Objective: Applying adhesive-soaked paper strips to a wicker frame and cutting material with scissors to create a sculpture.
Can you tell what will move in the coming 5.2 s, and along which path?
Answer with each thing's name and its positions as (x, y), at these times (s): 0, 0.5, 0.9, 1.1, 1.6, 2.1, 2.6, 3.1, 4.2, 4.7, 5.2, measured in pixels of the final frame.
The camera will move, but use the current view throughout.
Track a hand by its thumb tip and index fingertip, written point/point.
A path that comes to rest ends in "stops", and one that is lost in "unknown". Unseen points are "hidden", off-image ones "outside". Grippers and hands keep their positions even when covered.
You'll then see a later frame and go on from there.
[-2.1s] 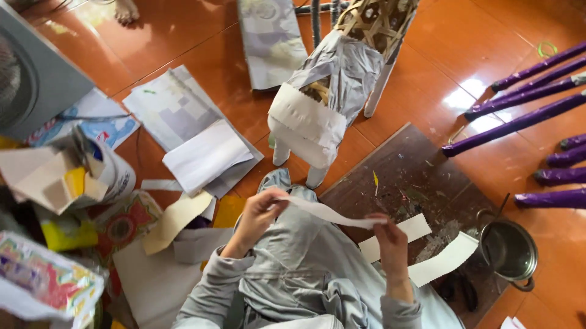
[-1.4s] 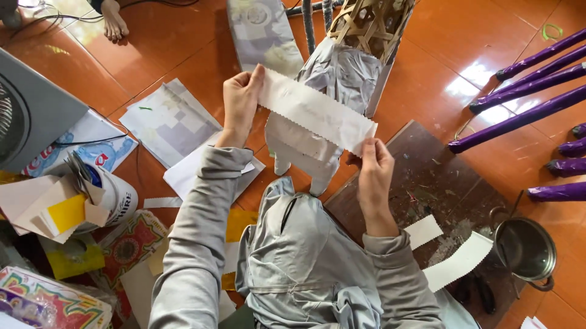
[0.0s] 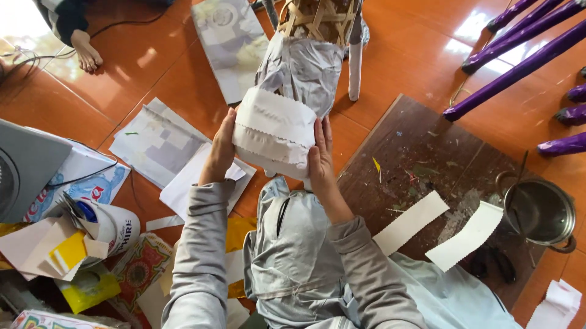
white zigzag-edged paper strip: (467, 238) (467, 238) (467, 238) (467, 238) (467, 238) (467, 238) (471, 236) (401, 224) (370, 200) (373, 200) (376, 200)
thin glue brush stick: (516, 218) (516, 218) (516, 218) (516, 218) (516, 218) (516, 218) (516, 218) (516, 218) (477, 241) (408, 225) (384, 200)
left hand: (230, 111)/(250, 104) (220, 106)/(246, 105) (219, 109)/(242, 108) (228, 116)/(241, 110) (233, 120)/(237, 106) (199, 148)/(206, 142) (375, 236)/(373, 222) (390, 233)/(404, 220) (367, 215)/(365, 206) (370, 218)/(370, 205) (372, 221)/(370, 212)
right hand: (314, 146)/(317, 120) (318, 157)/(316, 135) (321, 159)/(315, 142) (315, 146)/(317, 122) (311, 140)/(310, 123) (348, 198)/(352, 188) (446, 245)/(447, 248) (399, 252)/(394, 248) (486, 272)/(486, 262) (427, 257)/(421, 251) (405, 228)/(399, 215)

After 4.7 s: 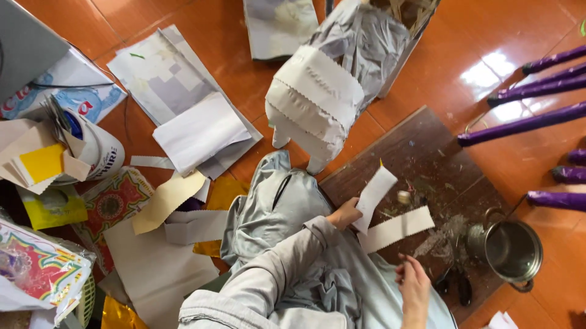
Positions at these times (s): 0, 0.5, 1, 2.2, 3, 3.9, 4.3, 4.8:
white zigzag-edged paper strip: (373, 197) (380, 193) (388, 179) (391, 189) (390, 196) (365, 198) stops
thin glue brush stick: (405, 230) (389, 202) (382, 221) (397, 188) (399, 186) hidden hidden hidden
left hand: (363, 213)/(365, 201) (363, 216)/(363, 207) (359, 203)/(364, 207) (354, 204)/(359, 207) (354, 210)/(360, 213) (350, 205)/(345, 207) (351, 206)/(352, 212) (351, 206)/(348, 211)
right hand: (409, 263)/(405, 256) (397, 231)/(394, 218) (382, 258)/(386, 244) (383, 220)/(388, 201) (388, 207)/(393, 197) (431, 242)/(426, 240) (375, 235)/(374, 226) (352, 239)/(353, 226)

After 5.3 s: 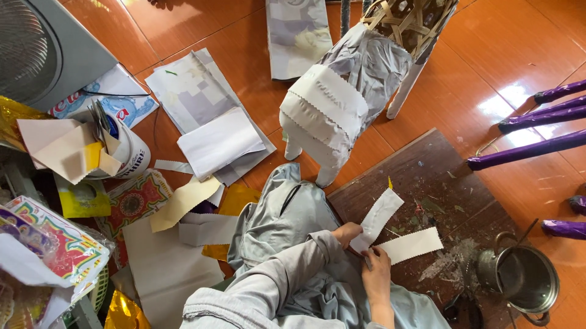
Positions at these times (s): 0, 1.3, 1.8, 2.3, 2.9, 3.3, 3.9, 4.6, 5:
white zigzag-edged paper strip: (377, 219) (380, 217) (383, 206) (389, 213) (349, 66) (349, 71) (344, 67) (341, 66) (334, 70)
left hand: (363, 229)/(357, 234) (365, 227)/(363, 233) (373, 232)/(375, 220) (370, 203)/(376, 196) (305, 9)/(302, 32) (317, 41)/(311, 58) (308, 45)/(315, 44) (294, 69)/(303, 60) (277, 137)/(282, 139)
right hand: (364, 260)/(363, 250) (370, 254)/(368, 248) (383, 239)/(385, 235) (384, 217)/(390, 210) (396, 97)/(389, 98) (377, 99)/(370, 105) (378, 105)/(395, 93) (361, 108)/(381, 87) (397, 235)/(395, 228)

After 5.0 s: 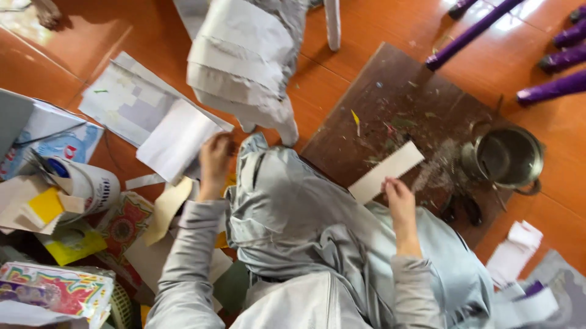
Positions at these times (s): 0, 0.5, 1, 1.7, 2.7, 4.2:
white zigzag-edged paper strip: (385, 173) (397, 185) (393, 186) (390, 180) (380, 187) (381, 183)
black-handled scissors: (460, 198) (460, 198) (471, 215) (470, 206) (421, 217) (384, 225)
left hand: (227, 134)/(234, 133) (338, 191)/(340, 185) (358, 193)/(350, 181) (348, 186)/(348, 177) (353, 190)/(350, 180) (352, 172)/(353, 174)
right hand: (386, 182)/(384, 175) (370, 222)/(373, 212) (456, 219)/(459, 215) (446, 219)/(468, 202) (420, 228)/(433, 212) (379, 240)/(386, 222)

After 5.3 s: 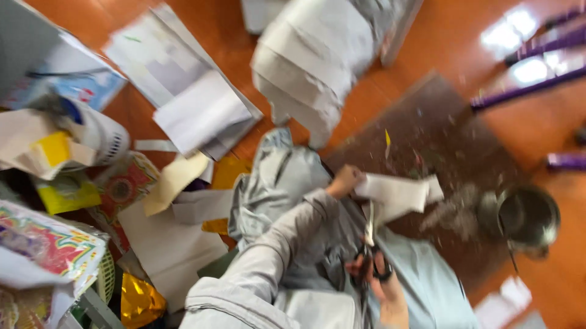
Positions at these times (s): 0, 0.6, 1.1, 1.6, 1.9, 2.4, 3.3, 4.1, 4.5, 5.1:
white zigzag-edged paper strip: (392, 191) (382, 183) (386, 183) (387, 183) (388, 181) (389, 183) (389, 168) stops
thin glue brush stick: (511, 256) (511, 256) (511, 256) (511, 256) (511, 256) (511, 256) (511, 256) (507, 218) (488, 205) (381, 175)
black-handled scissors: (369, 245) (369, 219) (373, 205) (372, 206) (373, 203) (375, 204) (462, 208) (459, 214) stops
small white paper piece: hidden hidden hidden hidden hidden (355, 181) (343, 163) (355, 165) (357, 164) (360, 166)
left hand: (366, 176)/(362, 177) (355, 180)/(356, 174) (357, 178)/(356, 173) (358, 177)/(356, 174) (359, 178)/(357, 174) (358, 178)/(358, 175) (348, 166)/(346, 167) (357, 162)/(359, 159) (357, 158)/(358, 154) (359, 170)/(362, 156)
right hand: (381, 254)/(363, 240) (370, 231)/(356, 227) (369, 215)/(358, 214) (361, 217)/(357, 217) (361, 214)/(359, 215) (360, 215)/(359, 209) (449, 224)/(456, 207) (505, 239)/(506, 232) (473, 231)/(473, 225) (388, 213)/(387, 202)

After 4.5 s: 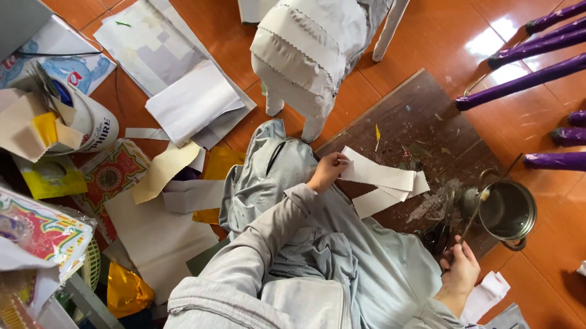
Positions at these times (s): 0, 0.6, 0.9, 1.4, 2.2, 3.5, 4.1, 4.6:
thin glue brush stick: (472, 219) (372, 178) (369, 181) (386, 179) (377, 198) (509, 224) stops
small white paper piece: (345, 168) (348, 171) (348, 168) (350, 169) (352, 166) (326, 157) (335, 114) (333, 106)
left hand: (346, 162)/(347, 159) (347, 175)/(351, 161) (343, 171)/(351, 157) (345, 171)/(351, 158) (342, 167)/(354, 156) (303, 149)/(320, 153) (322, 137)/(321, 121) (340, 100)/(339, 98)
right hand: (457, 243)/(457, 236) (374, 222)/(373, 210) (369, 225)/(368, 213) (374, 217)/(375, 205) (371, 231)/(371, 218) (338, 177)/(350, 151) (346, 118)/(341, 120) (332, 106)/(341, 103)

